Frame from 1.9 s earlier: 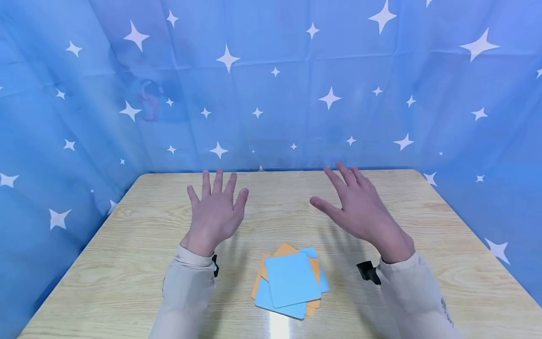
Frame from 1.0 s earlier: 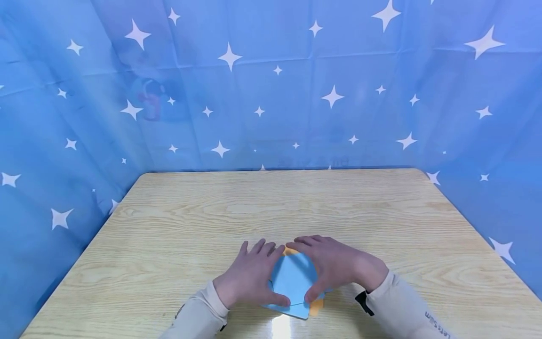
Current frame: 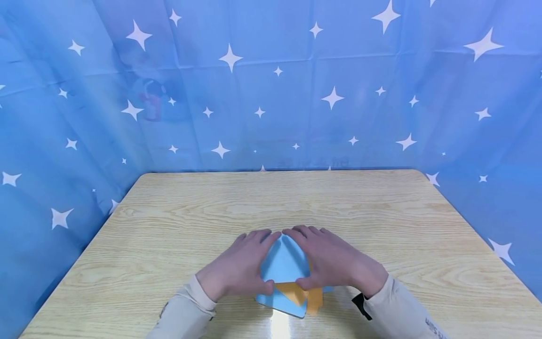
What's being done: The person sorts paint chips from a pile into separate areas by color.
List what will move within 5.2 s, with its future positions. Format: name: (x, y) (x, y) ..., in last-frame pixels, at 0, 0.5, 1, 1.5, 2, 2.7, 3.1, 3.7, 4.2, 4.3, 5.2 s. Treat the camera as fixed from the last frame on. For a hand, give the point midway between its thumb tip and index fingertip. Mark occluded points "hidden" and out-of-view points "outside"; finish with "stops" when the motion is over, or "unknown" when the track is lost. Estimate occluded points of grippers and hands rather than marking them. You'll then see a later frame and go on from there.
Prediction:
light blue square paint chip: (284, 259) (255, 238) (227, 240) (220, 245) (222, 250) (219, 254) stops
orange square paint chip: (290, 289) (290, 289) (290, 289) (290, 289) (290, 289) (290, 289) (290, 289) (290, 289) (295, 274) (295, 273) (313, 248)
left hand: (284, 257) (254, 239) (226, 244) (222, 248) (222, 253) (223, 253) (238, 259) (275, 271) (289, 275) (289, 277) (303, 257)
right hand: (295, 256) (268, 235) (239, 238) (227, 242) (229, 247) (237, 247) (268, 246) (291, 268) (295, 273) (295, 272) (314, 246)

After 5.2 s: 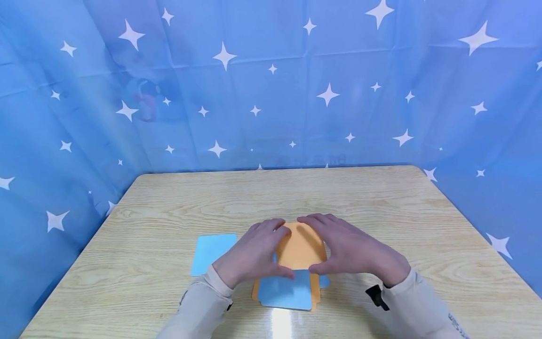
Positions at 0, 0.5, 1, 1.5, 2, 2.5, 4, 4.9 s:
orange square paint chip: (301, 246) (329, 225) (359, 224) (364, 234) (361, 241) stops
light blue square paint chip: (286, 285) (286, 285) (286, 285) (286, 285) (286, 285) (286, 285) (282, 275) (282, 265)
left hand: (299, 255) (325, 234) (358, 231) (365, 244) (364, 250) (360, 249) (283, 278) (287, 271)
right hand: (310, 244) (336, 227) (365, 224) (370, 232) (369, 245) (366, 243) (293, 273) (293, 266)

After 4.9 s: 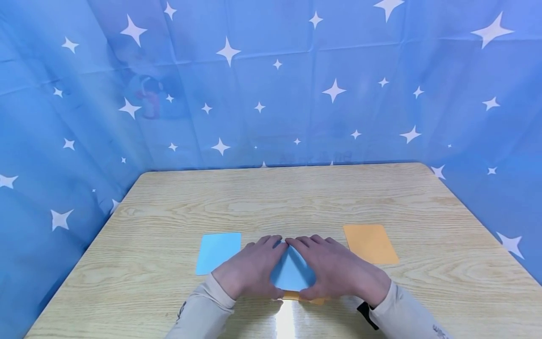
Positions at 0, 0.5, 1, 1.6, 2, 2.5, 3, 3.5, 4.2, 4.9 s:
light blue square paint chip: (292, 268) (294, 261) (292, 257) (271, 244) (251, 235) (219, 236) (211, 245) (210, 249) (221, 247) (221, 247)
left hand: (293, 271) (294, 263) (290, 257) (272, 247) (251, 238) (222, 241) (215, 253) (216, 256) (240, 249) (284, 248)
right hand: (299, 266) (301, 260) (302, 257) (285, 245) (263, 237) (233, 238) (226, 248) (228, 254) (263, 243) (304, 249)

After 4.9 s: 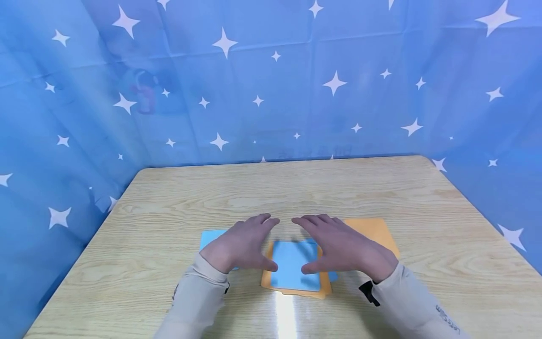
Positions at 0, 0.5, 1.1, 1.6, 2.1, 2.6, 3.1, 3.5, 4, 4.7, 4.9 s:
light blue square paint chip: (296, 265) (296, 265) (301, 267) (300, 261) (298, 243) (297, 238) (296, 237) (271, 235) (228, 240) (217, 247) (222, 250)
left hand: (284, 244) (297, 266) (297, 269) (296, 264) (294, 245) (293, 242) (289, 241) (263, 239) (223, 245) (214, 250) (214, 250)
right hand: (304, 244) (306, 261) (309, 265) (308, 260) (307, 240) (307, 238) (301, 239) (275, 234) (234, 239) (224, 244) (226, 245)

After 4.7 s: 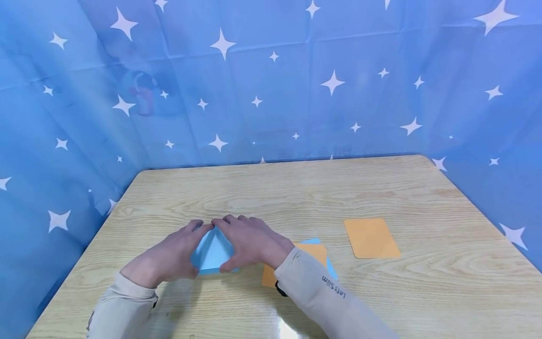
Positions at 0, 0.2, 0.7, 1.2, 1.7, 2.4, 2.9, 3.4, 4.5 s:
orange square paint chip: (310, 255) (310, 255) (310, 255) (310, 255) (299, 269) (300, 272) (301, 262) (303, 251) (375, 234)
left hand: (213, 251) (213, 251) (237, 250) (278, 265) (297, 275) (298, 277) (300, 264) (301, 252) (372, 237)
right hand: (222, 246) (225, 246) (273, 242) (307, 265) (307, 268) (309, 270) (308, 260) (312, 249) (380, 234)

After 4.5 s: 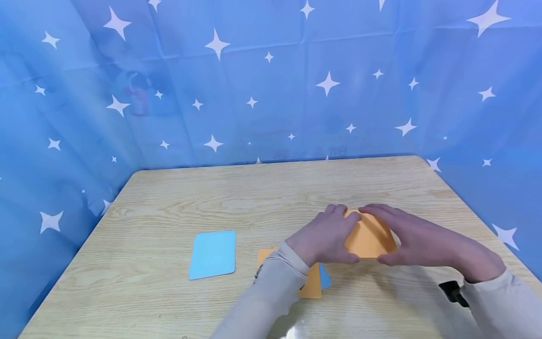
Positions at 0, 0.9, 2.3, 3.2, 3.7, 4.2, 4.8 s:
orange square paint chip: (267, 258) (267, 258) (267, 258) (285, 271) (282, 264) (284, 257) (280, 248)
left hand: (366, 238) (371, 242) (282, 261) (287, 274) (290, 265) (291, 255) (289, 246)
right hand: (374, 235) (380, 244) (306, 252) (300, 267) (302, 259) (299, 255) (297, 248)

